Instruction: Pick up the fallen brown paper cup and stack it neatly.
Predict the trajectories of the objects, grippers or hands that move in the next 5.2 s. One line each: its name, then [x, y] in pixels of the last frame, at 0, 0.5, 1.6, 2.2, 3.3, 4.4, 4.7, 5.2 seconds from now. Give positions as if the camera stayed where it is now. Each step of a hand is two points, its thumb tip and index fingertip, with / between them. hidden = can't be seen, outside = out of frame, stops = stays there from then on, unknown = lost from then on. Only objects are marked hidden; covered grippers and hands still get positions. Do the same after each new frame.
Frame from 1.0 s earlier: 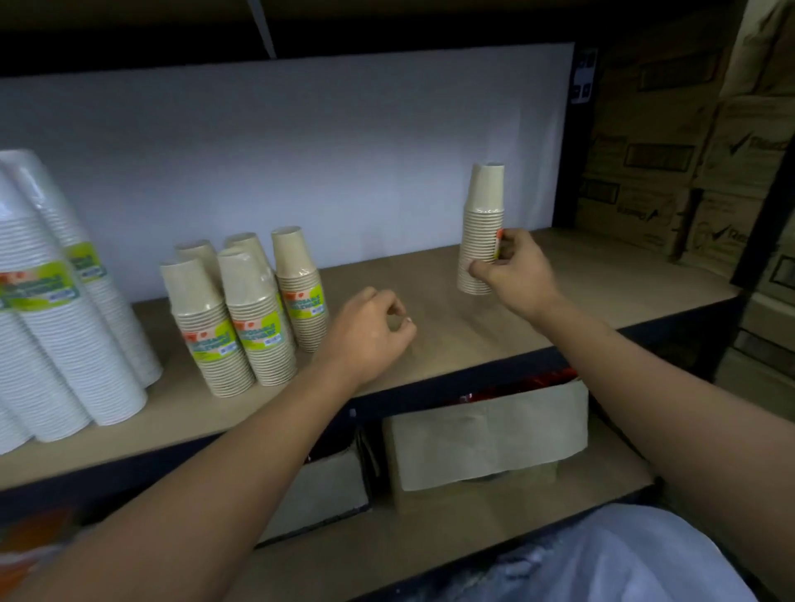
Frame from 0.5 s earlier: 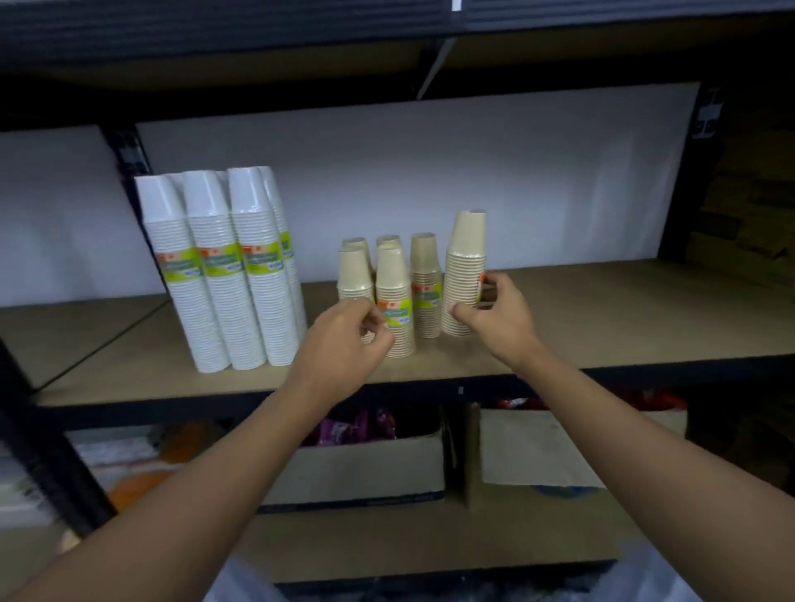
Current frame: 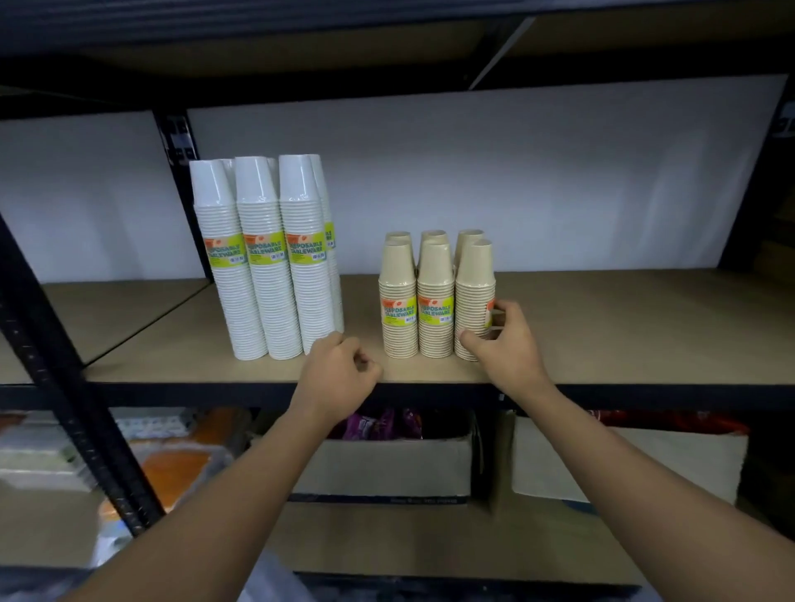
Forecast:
left hand: [371, 365]/[364, 370] [374, 362]/[365, 364] [373, 363]/[366, 364] [373, 363]/[366, 365] [267, 347]/[258, 359] [265, 356]/[240, 294] [265, 348]/[244, 300] [275, 327]/[225, 279]
right hand: [458, 329]/[485, 302] [464, 339]/[489, 307] [466, 340]/[487, 314] [465, 339]/[488, 315] [334, 304]/[340, 306] [294, 344]/[323, 292] [285, 346]/[316, 294] [302, 340]/[346, 288]

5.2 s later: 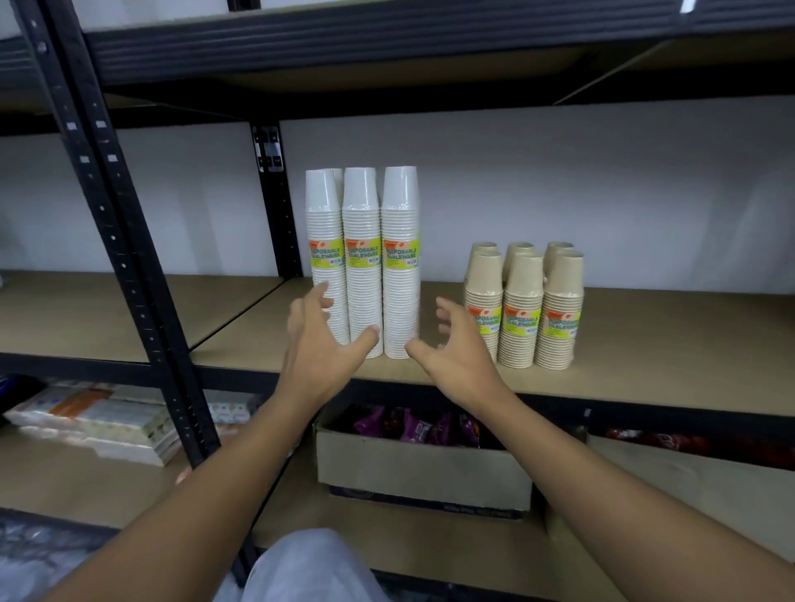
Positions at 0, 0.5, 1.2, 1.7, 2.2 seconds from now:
left hand: [377, 327]/[331, 280] [519, 332]/[455, 277] [506, 320]/[455, 260] [499, 315]/[471, 262] [502, 321]/[469, 264]
right hand: [403, 341]/[437, 294] [557, 311]/[578, 277] [552, 316]/[592, 277] [546, 313]/[571, 273] [545, 315]/[569, 270]

